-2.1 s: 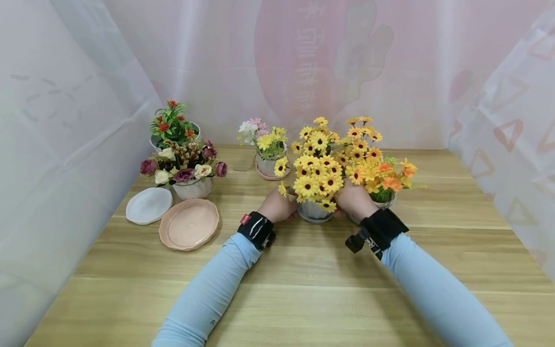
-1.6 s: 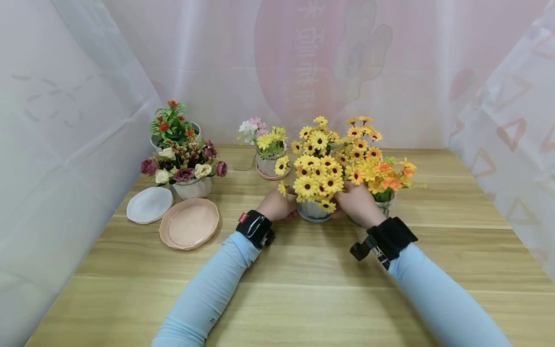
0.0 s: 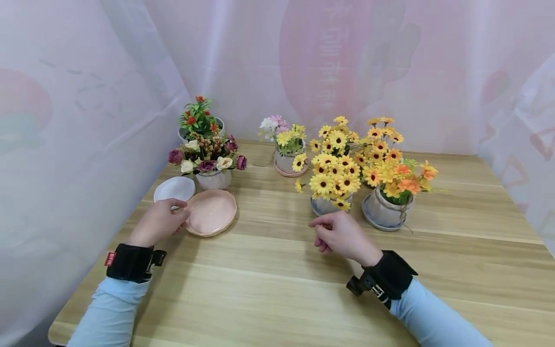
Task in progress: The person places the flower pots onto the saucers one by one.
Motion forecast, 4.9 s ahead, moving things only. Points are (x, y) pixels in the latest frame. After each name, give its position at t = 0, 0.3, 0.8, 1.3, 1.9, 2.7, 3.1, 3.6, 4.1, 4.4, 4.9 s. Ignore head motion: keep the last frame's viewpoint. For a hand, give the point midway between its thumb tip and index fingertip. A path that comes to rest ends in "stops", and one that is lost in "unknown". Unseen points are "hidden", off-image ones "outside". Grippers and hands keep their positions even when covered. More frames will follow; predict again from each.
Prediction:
pink saucer: (211, 213) (210, 213) (215, 212) (256, 200) (272, 198) stops
white pot with red flowers and green leaves: (201, 123) (201, 123) (201, 123) (201, 123) (201, 123) (201, 123) (201, 123) (202, 124) (191, 116) (181, 98) (202, 99)
left hand: (182, 208) (181, 210) (185, 215) (224, 200) (242, 195) (203, 167) (161, 132) (179, 140) (173, 131) (154, 108) (167, 111)
right hand: (305, 228) (296, 227) (286, 223) (288, 205) (287, 199) stops

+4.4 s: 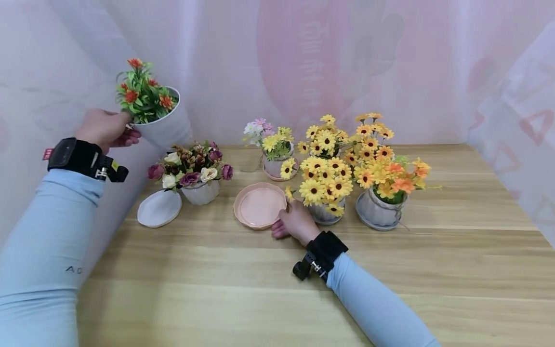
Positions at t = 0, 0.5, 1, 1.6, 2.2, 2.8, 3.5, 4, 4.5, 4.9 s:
pink saucer: (260, 205) (260, 206) (261, 215) (262, 219) stops
white saucer: (160, 208) (160, 208) (160, 208) (160, 208) (160, 208) (160, 208) (159, 208) (160, 208) (161, 211) (198, 241)
white pot with red flowers and green leaves: (156, 107) (176, 108) (246, 175) (255, 189) stops
left hand: (127, 119) (139, 123) (206, 180) (225, 193) (227, 187) (199, 193) (133, 211) (138, 216) (135, 217) (172, 238)
right hand: (276, 206) (275, 204) (275, 203) (275, 204) (276, 203) (276, 204) (276, 203) (273, 206) (274, 212) (296, 252)

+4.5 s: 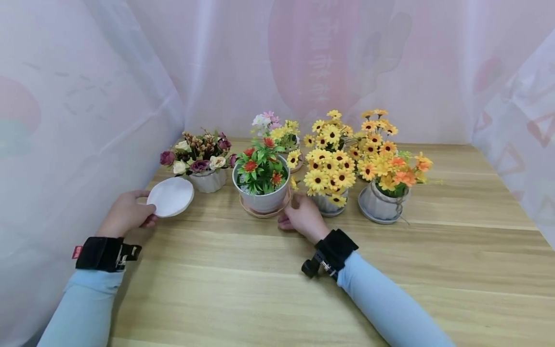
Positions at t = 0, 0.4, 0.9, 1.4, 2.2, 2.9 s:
white saucer: (171, 197) (208, 227) (310, 254) (334, 257) (334, 252) (333, 252)
left hand: (146, 202) (181, 222) (276, 237) (301, 240) (229, 200) (189, 172)
right hand: (279, 202) (299, 240) (335, 243) (344, 243) stops

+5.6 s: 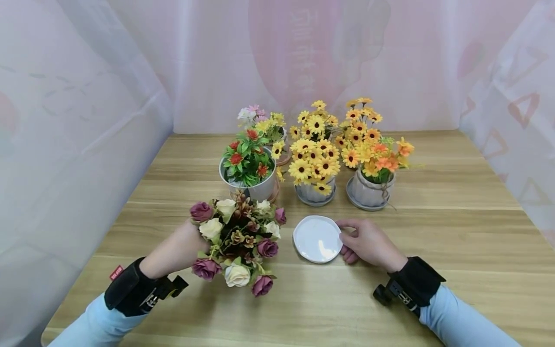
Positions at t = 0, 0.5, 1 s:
ribbed pot with purple and cream roses: (238, 242) (272, 238) hidden
left hand: (202, 237) (242, 224) unknown

